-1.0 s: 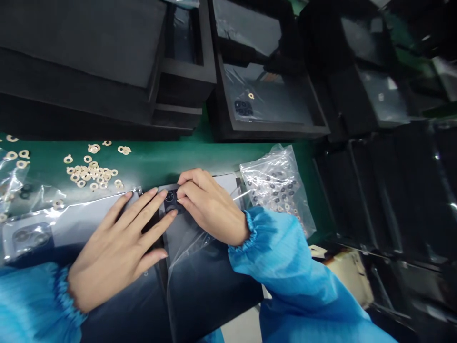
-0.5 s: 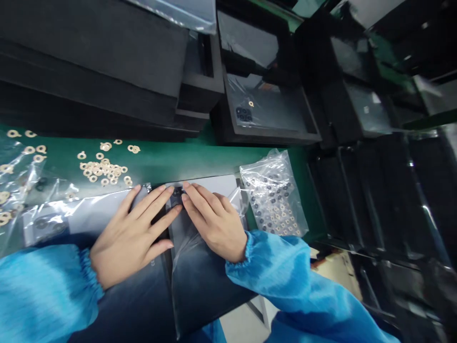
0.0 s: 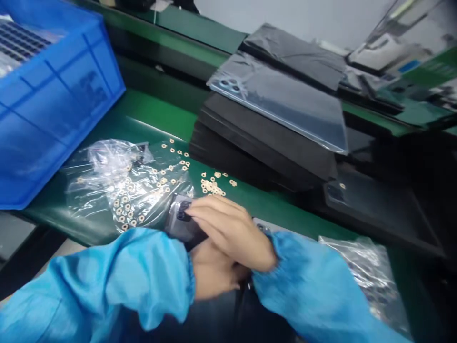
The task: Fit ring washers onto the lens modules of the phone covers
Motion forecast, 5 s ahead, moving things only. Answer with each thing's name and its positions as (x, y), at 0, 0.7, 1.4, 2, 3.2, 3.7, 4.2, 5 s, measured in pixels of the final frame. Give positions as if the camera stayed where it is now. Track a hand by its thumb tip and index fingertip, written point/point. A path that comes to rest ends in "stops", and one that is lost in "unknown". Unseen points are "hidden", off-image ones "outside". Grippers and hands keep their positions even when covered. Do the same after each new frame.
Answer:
dark gray cover with clear film: (275, 262) (275, 262) (275, 262) (275, 262) (275, 262) (275, 262) (275, 262) (306, 306)
small lens ring washer: hidden hidden (190, 242) (264, 274) (266, 225) (266, 226) hidden hidden
left hand: (246, 274)/(231, 251) (124, 200)/(126, 186) (189, 246)/(188, 251) (246, 256)/(246, 268) unknown
right hand: (199, 217)/(187, 216) (133, 187)/(130, 188) (192, 242)/(191, 242) (293, 291)/(275, 290) (275, 231)/(266, 235) (296, 256)/(301, 247) (324, 268)/(316, 273) (317, 260)/(325, 244)

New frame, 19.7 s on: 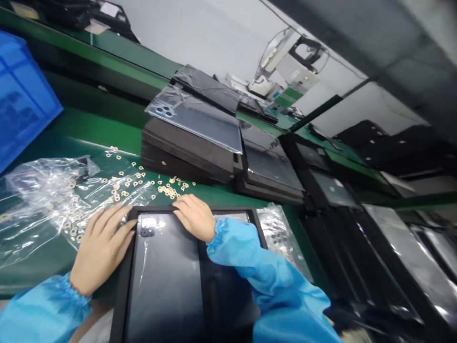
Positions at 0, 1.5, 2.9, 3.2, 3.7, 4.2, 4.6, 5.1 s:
gray cover with clear film: (168, 281) (171, 267) (167, 256) stops
left hand: (132, 229)/(135, 217) (147, 230)/(133, 200) (153, 213)/(157, 197) (152, 238)/(155, 218) (154, 242)/(157, 222) (145, 223)/(142, 223) (148, 218)/(142, 237) (153, 236)/(153, 216)
right hand: (174, 212)/(173, 211) (174, 199)/(172, 205) outside outside (159, 203)/(159, 211) (148, 217)/(137, 211) (148, 220)/(142, 220) (156, 207)/(156, 209)

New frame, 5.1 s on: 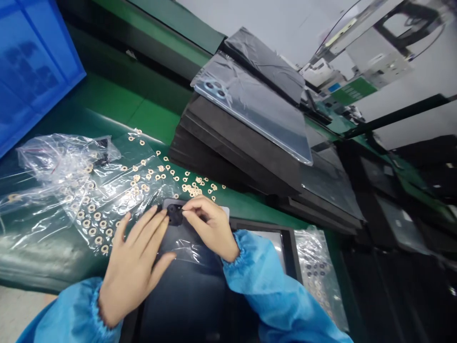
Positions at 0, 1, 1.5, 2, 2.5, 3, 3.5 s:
left hand: (175, 251)/(176, 224) (186, 272)/(188, 241) (174, 261)/(190, 246) (174, 255)/(189, 245) (71, 268)/(71, 249) (103, 243)/(103, 219) (102, 241)/(104, 219)
right hand: (181, 215)/(181, 216) (173, 207)/(171, 212) (349, 156)/(353, 145) unknown

